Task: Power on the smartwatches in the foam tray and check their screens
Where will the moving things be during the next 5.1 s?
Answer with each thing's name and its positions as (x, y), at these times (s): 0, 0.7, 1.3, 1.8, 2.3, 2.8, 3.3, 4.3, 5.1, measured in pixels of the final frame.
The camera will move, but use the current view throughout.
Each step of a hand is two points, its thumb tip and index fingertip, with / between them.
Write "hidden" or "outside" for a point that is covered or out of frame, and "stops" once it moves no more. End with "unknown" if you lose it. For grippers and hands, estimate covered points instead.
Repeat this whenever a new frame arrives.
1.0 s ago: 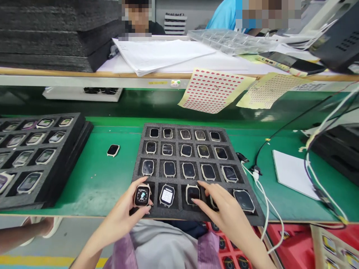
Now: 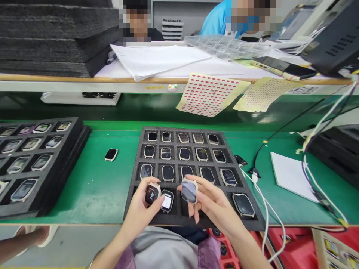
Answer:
silver smartwatch: (189, 191) (187, 198) (186, 200) (186, 200) (186, 199) (186, 200) (187, 197) (188, 205) (193, 203)
silver smartwatch: (218, 200) (218, 200) (218, 200) (218, 200) (218, 200) (218, 200) (218, 200) (218, 200) (218, 209)
left hand: (162, 194)/(158, 181) (160, 200)/(159, 189) (160, 201)/(158, 190) (159, 204)/(160, 191) (159, 202)/(159, 189) (161, 200)/(158, 186) (158, 199)/(162, 181) (157, 200)/(161, 184) (156, 207)/(157, 184)
right hand: (195, 191)/(186, 176) (192, 196)/(183, 183) (189, 200)/(180, 186) (189, 201)/(180, 188) (190, 200)/(181, 186) (191, 200)/(181, 185) (191, 199)/(184, 182) (190, 216)/(183, 192) (215, 206)/(212, 202)

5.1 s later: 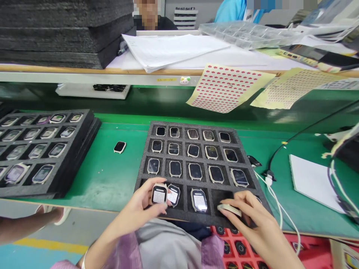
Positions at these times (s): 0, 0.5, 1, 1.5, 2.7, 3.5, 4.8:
silver smartwatch: (159, 194) (148, 195) (152, 193) stops
silver smartwatch: (229, 211) (238, 198) (228, 181) (210, 152) (209, 160) (208, 162) (206, 165)
silver smartwatch: (153, 166) (153, 166) (157, 162) (163, 153) (164, 160) (164, 161) (170, 159)
left hand: (164, 202)/(165, 179) (157, 181)/(154, 166) (158, 159)/(159, 163) (173, 155)/(172, 145) (170, 163)/(172, 152) (171, 164)/(173, 152) (172, 160)/(174, 151)
right hand: (226, 207)/(222, 202) (237, 192)/(230, 177) (229, 181)/(222, 159) (210, 151)/(198, 140) (209, 163)/(195, 152) (208, 165)/(194, 153) (205, 164)/(194, 154)

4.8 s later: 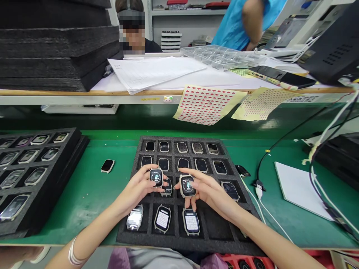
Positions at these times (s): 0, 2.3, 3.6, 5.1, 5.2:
silver smartwatch: (187, 185) (225, 241) stops
silver smartwatch: hidden (245, 223) (245, 241) (197, 184) (197, 184)
silver smartwatch: (156, 177) (138, 186) hidden (137, 192) (137, 192)
silver smartwatch: (167, 187) (167, 187) (164, 195) (172, 184) (172, 184)
left hand: (157, 179)/(160, 168) (151, 190)/(148, 177) (173, 203)/(174, 198) (177, 188)/(184, 177) (178, 188)/(184, 178)
right hand: (190, 182)/(180, 170) (245, 220)/(237, 204) (248, 243)/(242, 231) (201, 183)/(191, 170) (201, 183)/(191, 170)

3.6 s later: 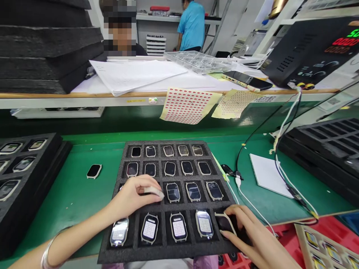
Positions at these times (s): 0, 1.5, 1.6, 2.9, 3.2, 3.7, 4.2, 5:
silver smartwatch: (225, 223) (181, 177) (181, 177) (181, 184) (182, 182) (181, 181) (183, 179) (183, 179)
silver smartwatch: (153, 192) (159, 180) (160, 180) (161, 187) (161, 185) (160, 181) (161, 177) (157, 180)
left hand: (162, 198)/(163, 193) (165, 183)/(170, 173) (166, 184)/(171, 173) (168, 191)/(173, 182) (167, 188)/(172, 177) (165, 184)/(171, 170) (164, 182)/(166, 168) (165, 184)/(163, 175)
right hand: (228, 225)/(223, 216) (186, 176)/(177, 165) (185, 176)/(177, 165) (185, 181)/(176, 173) (186, 179)/(177, 172) (185, 180)/(176, 171) (184, 180)/(176, 167) (187, 180)/(178, 166)

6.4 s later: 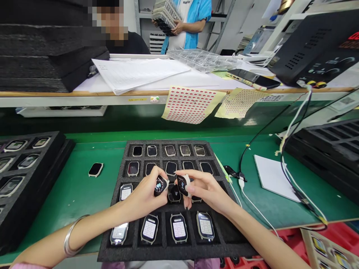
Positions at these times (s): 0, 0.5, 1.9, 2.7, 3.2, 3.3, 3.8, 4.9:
silver smartwatch: (183, 185) (184, 185) (185, 180) (218, 220) (230, 229) stops
silver smartwatch: (160, 185) (160, 186) (164, 180) (162, 180) (160, 183) (158, 181) (157, 176) (159, 182)
silver smartwatch: hidden hidden hidden (216, 190) (218, 193) (216, 191) (190, 155) (181, 177)
left hand: (168, 189)/(167, 181) (167, 189)/(166, 181) (165, 182)/(169, 170) (166, 186)/(167, 170) (168, 187)/(168, 173) (165, 187)/(166, 174) (163, 179)/(164, 163) (164, 184)/(168, 173)
right hand: (186, 187)/(175, 173) (186, 188)/(174, 173) (187, 178)/(177, 164) (219, 231)/(205, 203) (220, 196)/(215, 189) (214, 192)/(212, 185) (187, 156)/(185, 150) (187, 179)/(173, 164)

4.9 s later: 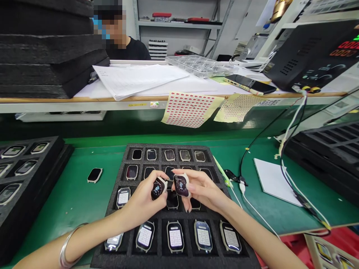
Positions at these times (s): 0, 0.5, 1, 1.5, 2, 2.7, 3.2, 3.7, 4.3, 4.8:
silver smartwatch: (159, 188) (161, 189) (161, 188) (159, 186) (161, 181) (162, 183) (161, 188) (159, 192) (153, 192) (149, 200)
silver smartwatch: (181, 184) (182, 186) (182, 186) (184, 183) (183, 180) (184, 180) (203, 198) (217, 200) (219, 193) hidden
silver smartwatch: (195, 203) (195, 203) (195, 203) (195, 203) (195, 203) (195, 203) (195, 203) (195, 203) (196, 201) (201, 197)
left hand: (165, 190)/(168, 179) (167, 193)/(171, 181) (167, 192)/(171, 180) (164, 190)/(169, 178) (167, 192)/(168, 170) (164, 187)/(168, 174) (166, 189)/(168, 178) (166, 192)/(165, 182) (157, 193)/(161, 179) (155, 208)/(160, 188)
right hand: (188, 185)/(173, 170) (188, 190)/(172, 172) (187, 189)/(173, 172) (189, 186)/(175, 169) (186, 180)/(176, 168) (184, 180)/(176, 162) (203, 208)/(194, 183) (204, 201)/(196, 194) (192, 201)/(189, 200) (200, 192)/(190, 175)

